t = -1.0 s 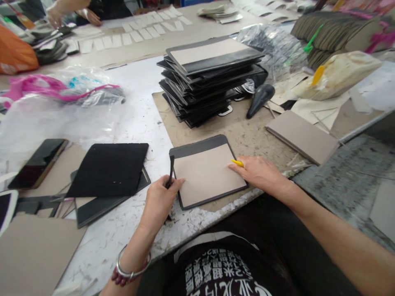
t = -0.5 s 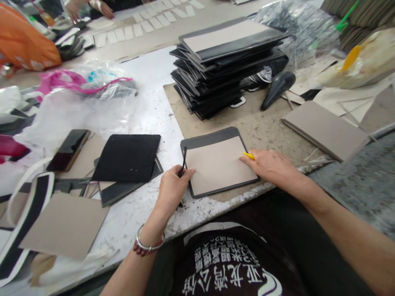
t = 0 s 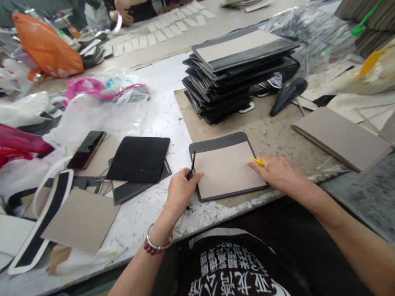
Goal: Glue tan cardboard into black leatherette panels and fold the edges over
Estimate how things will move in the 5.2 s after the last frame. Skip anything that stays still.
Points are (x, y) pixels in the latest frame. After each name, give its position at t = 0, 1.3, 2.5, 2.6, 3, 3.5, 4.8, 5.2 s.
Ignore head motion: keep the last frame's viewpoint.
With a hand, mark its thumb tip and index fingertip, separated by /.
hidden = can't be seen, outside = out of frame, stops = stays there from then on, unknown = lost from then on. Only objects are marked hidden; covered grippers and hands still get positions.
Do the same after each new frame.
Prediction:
bunch of black strips: (192, 166) (192, 165) (193, 165) (193, 165) (193, 167) (193, 167) (213, 183) (213, 184)
left hand: (201, 173)/(194, 182) (201, 173)/(193, 182) (202, 173)/(194, 181) (202, 173)/(194, 181) (201, 174)/(193, 182) (201, 173)/(194, 181) (194, 184)/(209, 166) (194, 182)/(209, 166)

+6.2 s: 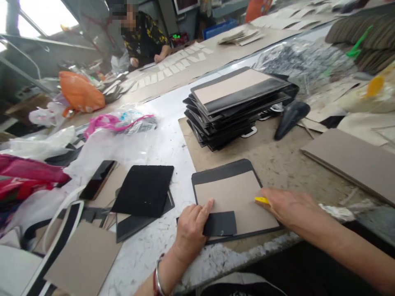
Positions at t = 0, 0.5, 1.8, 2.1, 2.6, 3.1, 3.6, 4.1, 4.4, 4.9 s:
yellow-handled glue brush: (264, 201) (265, 201) (266, 201) (295, 202) (302, 261) (238, 237) (314, 240) (376, 278) (270, 257) (285, 265)
bunch of black strips: (216, 224) (217, 226) (213, 211) (215, 211) (206, 195) (209, 199) (209, 202) (181, 223) (219, 265) (237, 274)
left hand: (204, 216)/(213, 200) (204, 215)/(213, 198) (211, 215)/(214, 200) (212, 216)/(214, 200) (208, 210)/(213, 199) (209, 210)/(216, 195) (209, 210)/(215, 196) (207, 227)/(206, 226) outside outside
right hand: (258, 201)/(265, 205) (258, 200)/(264, 204) (256, 200)/(268, 201) (283, 203)/(295, 204) (306, 246)/(286, 243) (232, 221)/(238, 226) (302, 222)/(306, 227) (332, 251)/(318, 254) (239, 254)/(238, 233) (259, 254)/(270, 274)

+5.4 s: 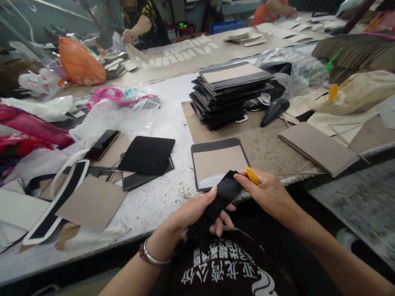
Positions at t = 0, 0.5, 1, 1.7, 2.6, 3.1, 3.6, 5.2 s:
bunch of black strips: (216, 203) (196, 219) (176, 180) (189, 178) stops
single black strip: hidden (217, 190) (205, 177) (221, 174) (224, 173) (224, 175) stops
left hand: (218, 186)/(234, 211) (216, 194)/(224, 208) (192, 185)/(185, 192) (202, 179)/(198, 182) (205, 179)/(198, 187) (203, 179)/(199, 185) (203, 180)/(198, 186) (204, 181)/(198, 183)
right hand: (236, 175)/(237, 184) (241, 167)/(237, 169) (234, 171)/(238, 174) (246, 174)/(256, 184) (246, 172)/(258, 182) (245, 176)/(255, 180) stops

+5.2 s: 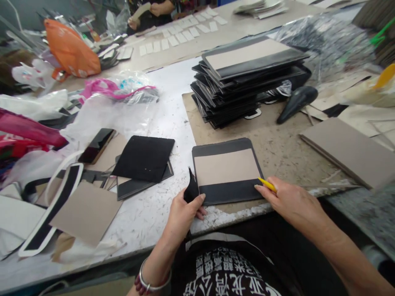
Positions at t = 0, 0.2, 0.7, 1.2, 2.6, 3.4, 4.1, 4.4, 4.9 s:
yellow-handled glue brush: (268, 185) (272, 183) (269, 190) hidden (303, 205) (268, 173) (240, 181) (229, 171) (221, 173)
black panel with tan cardboard: (227, 169) (227, 169) (227, 169) (227, 169) (233, 170) (143, 156) (145, 160) stops
bunch of black strips: (191, 188) (190, 188) (191, 195) (193, 196) (189, 191) (80, 174) (186, 182) stops
single black strip: (230, 192) (230, 192) (230, 195) (230, 195) (235, 193) (144, 176) stops
left hand: (206, 194)/(199, 194) (205, 194)/(196, 193) (202, 197)/(199, 200) (200, 198)/(200, 201) (201, 194)/(198, 191) (103, 179)/(91, 194) (194, 184)/(191, 198) (197, 184)/(193, 189) (195, 182)/(193, 187)
right hand: (258, 187)/(268, 193) (263, 186)/(272, 193) (265, 188)/(258, 185) unknown

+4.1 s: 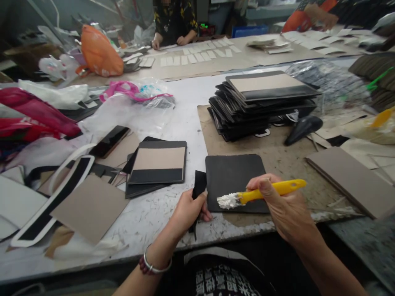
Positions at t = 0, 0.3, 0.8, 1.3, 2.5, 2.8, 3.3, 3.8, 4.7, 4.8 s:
yellow-handled glue brush: (260, 193) (251, 183) (241, 183) (247, 200) (251, 197) (265, 199) (313, 203) (293, 166) (312, 199) (323, 210)
left hand: (206, 191)/(204, 205) (209, 192)/(206, 197) (207, 190)/(205, 195) (210, 193)/(205, 199) (211, 194)/(206, 200) (211, 197)/(209, 197) (214, 197)/(208, 200) stops
right hand: (259, 178)/(252, 189) (247, 169)/(242, 179) (234, 168)/(233, 181) (241, 186)/(239, 198) (247, 180)/(243, 196) (264, 181)/(259, 194) (318, 184)/(305, 196) (296, 156)/(288, 169) (313, 184)/(303, 198) (320, 189)/(309, 205)

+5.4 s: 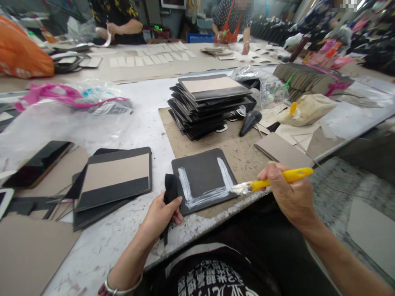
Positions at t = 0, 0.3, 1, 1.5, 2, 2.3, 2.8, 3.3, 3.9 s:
yellow-handled glue brush: (272, 180) (269, 181) (236, 175) (199, 174) (214, 187) (238, 184) (257, 185) (272, 181) (262, 180)
right hand: (269, 166)/(262, 183) (267, 165)/(261, 180) (235, 160)/(230, 176) (193, 161)/(195, 174) (207, 172)/(207, 189) (232, 168)/(228, 182) (255, 167)/(248, 182) (269, 164)/(262, 179) (256, 164)/(254, 178)

